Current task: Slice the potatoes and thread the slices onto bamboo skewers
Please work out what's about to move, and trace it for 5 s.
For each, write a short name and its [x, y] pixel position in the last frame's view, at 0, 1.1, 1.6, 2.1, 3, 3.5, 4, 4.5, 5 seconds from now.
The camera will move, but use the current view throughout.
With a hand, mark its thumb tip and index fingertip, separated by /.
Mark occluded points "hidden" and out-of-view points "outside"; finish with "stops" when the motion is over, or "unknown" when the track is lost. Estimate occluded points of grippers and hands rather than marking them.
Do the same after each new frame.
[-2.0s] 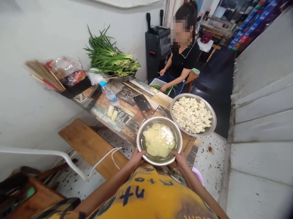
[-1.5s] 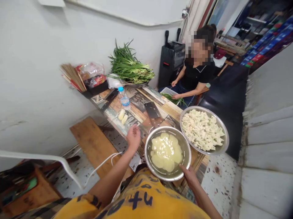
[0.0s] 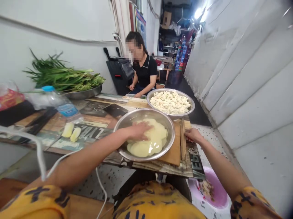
bamboo skewer: hidden [191, 127] [180, 151] [166, 133] [173, 148] [173, 149] [171, 148] [171, 147] [170, 146]
left hand: [149, 139]/[154, 126] [150, 127]/[148, 128] [149, 128]/[155, 121] unknown
right hand: [184, 134]/[186, 138] [192, 126]/[192, 126] [177, 139]/[173, 135] [165, 137]/[163, 132] [167, 138]/[162, 134] [167, 139]/[162, 135] [165, 138]/[161, 134] [166, 138]/[161, 137] [168, 141]/[165, 138]

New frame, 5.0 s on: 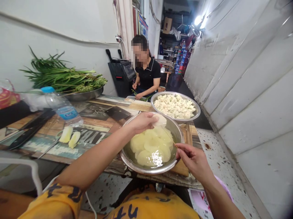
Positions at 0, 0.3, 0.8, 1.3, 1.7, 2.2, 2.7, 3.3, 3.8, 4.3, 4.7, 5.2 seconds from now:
bamboo skewer: [181, 156] [181, 155] [180, 153] [180, 152] [176, 144] [177, 150] [181, 149] [181, 150] stops
thin round potato slice: [160, 121] [161, 121] [164, 125] [164, 124] [167, 124] [164, 120] [159, 117] [161, 116] [160, 114] [160, 114] [158, 113] [161, 116]
left hand: [162, 119]/[162, 120] [162, 120]/[163, 122] [164, 122]/[162, 123] [164, 121]/[158, 122] [166, 121]/[162, 123] [163, 117]/[161, 118] [158, 114]/[154, 116] [159, 114]/[155, 114] [159, 116]/[153, 115] [160, 117]/[152, 116] [161, 115]/[155, 114] [162, 116]/[159, 117]
right hand: [178, 150]/[174, 147] [177, 149]/[173, 146] [178, 149]/[173, 144] [177, 150]/[172, 143] [174, 141]/[170, 138] [176, 149]/[172, 146] [184, 155]/[178, 151] [186, 158]/[179, 148] [185, 158]/[179, 149] [184, 157]/[178, 148] stops

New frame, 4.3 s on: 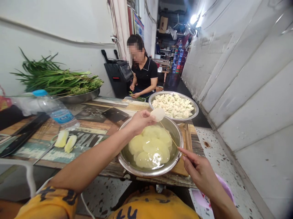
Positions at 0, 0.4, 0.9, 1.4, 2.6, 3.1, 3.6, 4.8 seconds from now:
thin round potato slice: [157, 115] [156, 114] [159, 117] [159, 117] [162, 118] [163, 119] [164, 119] [165, 121]
left hand: [158, 117]/[149, 117] [158, 116]/[153, 114] [159, 117]/[157, 117] [159, 116]/[155, 117] [160, 119]/[159, 119] [163, 120]/[158, 122] [163, 120]/[159, 121] [166, 122]/[161, 123]
right hand: [183, 158]/[177, 148] [181, 156]/[176, 146] [182, 157]/[176, 147] [181, 156]/[176, 148] [176, 145]/[171, 141] [176, 144]/[170, 140] [175, 144]/[170, 140] [173, 141]/[169, 139]

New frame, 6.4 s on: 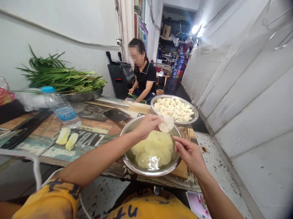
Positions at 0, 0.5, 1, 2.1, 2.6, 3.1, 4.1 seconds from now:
bamboo skewer: [181, 151] [187, 157] [183, 153] [181, 153] [190, 150] [227, 167] [211, 166]
thin round potato slice: [166, 123] [168, 125] [167, 124] [166, 126] [181, 136] [210, 152] hidden
left hand: [165, 120]/[165, 123] [167, 121]/[166, 123] [166, 120]/[166, 123] [169, 125]/[169, 120] [184, 141]/[189, 138] [207, 153]/[209, 151] [159, 135]/[160, 132]
right hand: [177, 142]/[172, 138] [178, 144]/[173, 145] [179, 147]/[173, 140] [177, 146]/[172, 144] [178, 145]/[182, 138] [218, 161]/[211, 157] [211, 163]/[203, 154]

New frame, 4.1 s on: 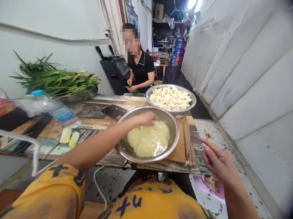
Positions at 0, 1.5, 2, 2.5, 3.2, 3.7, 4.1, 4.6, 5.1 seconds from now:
bamboo skewer: [206, 149] [174, 143] [174, 143] [182, 154] [177, 143] [187, 155] [180, 145] [186, 153] [179, 143]
left hand: [155, 126]/[156, 123] [157, 112]/[154, 110] [157, 112]/[156, 110] [158, 114]/[156, 112] [160, 114]/[160, 113] [161, 114]/[158, 114] [160, 115]/[157, 115] [159, 114]/[159, 113] [157, 114]/[158, 113]
right hand: [205, 147]/[199, 139] [168, 137]/[164, 133] [168, 137]/[164, 132] [169, 132]/[164, 133] [170, 137]/[166, 130] [172, 133]/[167, 135] [172, 139]/[168, 133] [173, 134]/[168, 136] [174, 138]/[169, 133]

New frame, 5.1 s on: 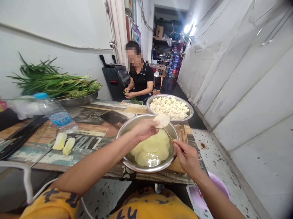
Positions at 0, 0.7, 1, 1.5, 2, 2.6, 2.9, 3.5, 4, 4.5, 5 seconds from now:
bamboo skewer: [180, 151] [179, 152] [179, 153] [180, 154] [181, 155] [177, 151] [176, 149] [173, 146] [174, 144] [177, 144] [177, 150]
left hand: [159, 123]/[161, 121] [161, 123]/[162, 122] [162, 120]/[161, 120] [163, 119]/[161, 122] [164, 121]/[161, 124] [163, 120]/[160, 123] [160, 118]/[160, 120] [159, 118]/[159, 120] [158, 116]/[159, 117] [161, 119]/[161, 122] [158, 116]/[157, 118]
right hand: [176, 146]/[171, 142] [172, 140]/[168, 143] [172, 141]/[169, 144] [174, 141]/[171, 144] [174, 141]/[171, 143] [170, 140]/[167, 142] [172, 143]/[167, 142] [171, 142]/[166, 141] [169, 137]/[166, 140] [175, 141]/[171, 140] [176, 150]/[171, 151]

